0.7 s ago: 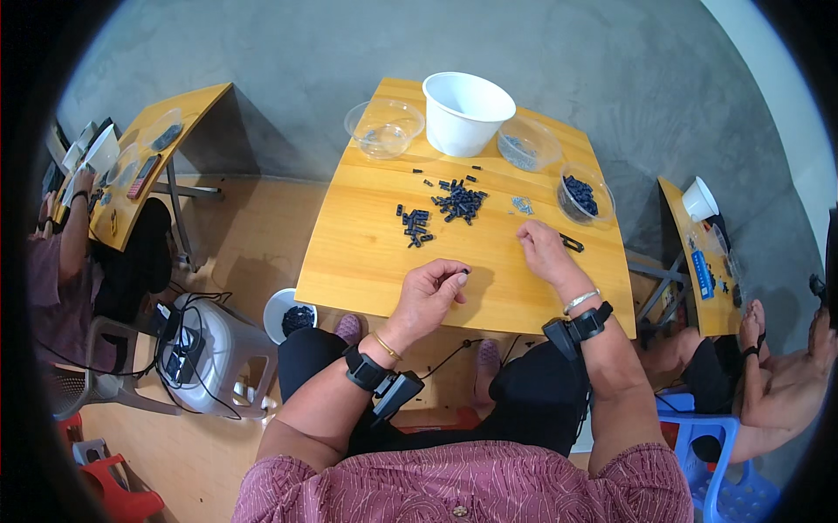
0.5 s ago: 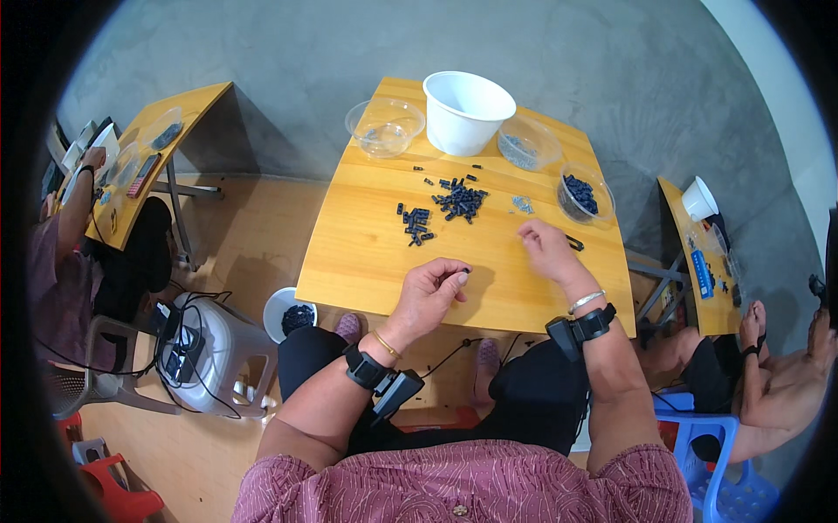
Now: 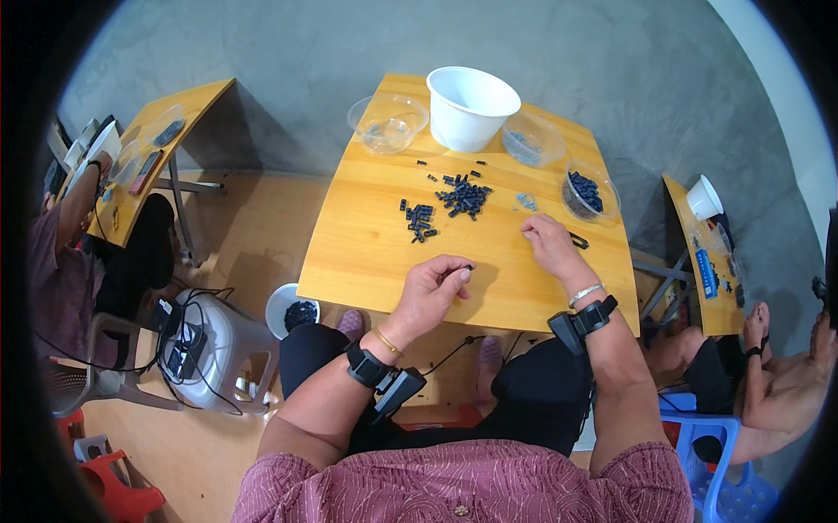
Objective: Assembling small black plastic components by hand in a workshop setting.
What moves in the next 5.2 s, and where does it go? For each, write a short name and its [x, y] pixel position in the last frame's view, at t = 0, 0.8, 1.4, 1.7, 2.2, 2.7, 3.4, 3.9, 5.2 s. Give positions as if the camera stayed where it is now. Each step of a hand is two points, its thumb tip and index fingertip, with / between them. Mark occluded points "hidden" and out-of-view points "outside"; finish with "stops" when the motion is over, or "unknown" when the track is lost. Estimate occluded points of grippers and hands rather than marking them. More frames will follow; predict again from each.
small black plastic plug: hidden hidden hidden hidden hidden hidden hidden [461, 233] [473, 261]
right hand: [527, 237]/[527, 232] [480, 266]/[481, 262] [481, 266]/[480, 264] [481, 272]/[478, 272] [471, 272]/[473, 274] [464, 291]/[466, 255] [480, 223]/[484, 221] [487, 228]/[487, 224] [481, 260]/[481, 256]

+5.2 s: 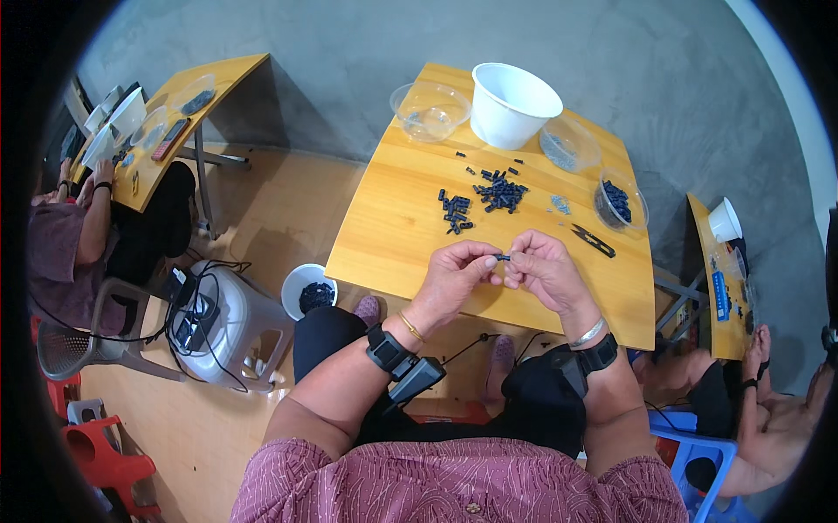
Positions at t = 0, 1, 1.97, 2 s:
left hand: [489, 263]/[495, 255] [492, 261]/[497, 261] [506, 287]/[508, 283] [506, 288]/[509, 284]
right hand: [516, 257]/[515, 253] [519, 257]/[516, 253] [522, 287]/[519, 283] [523, 286]/[520, 282]

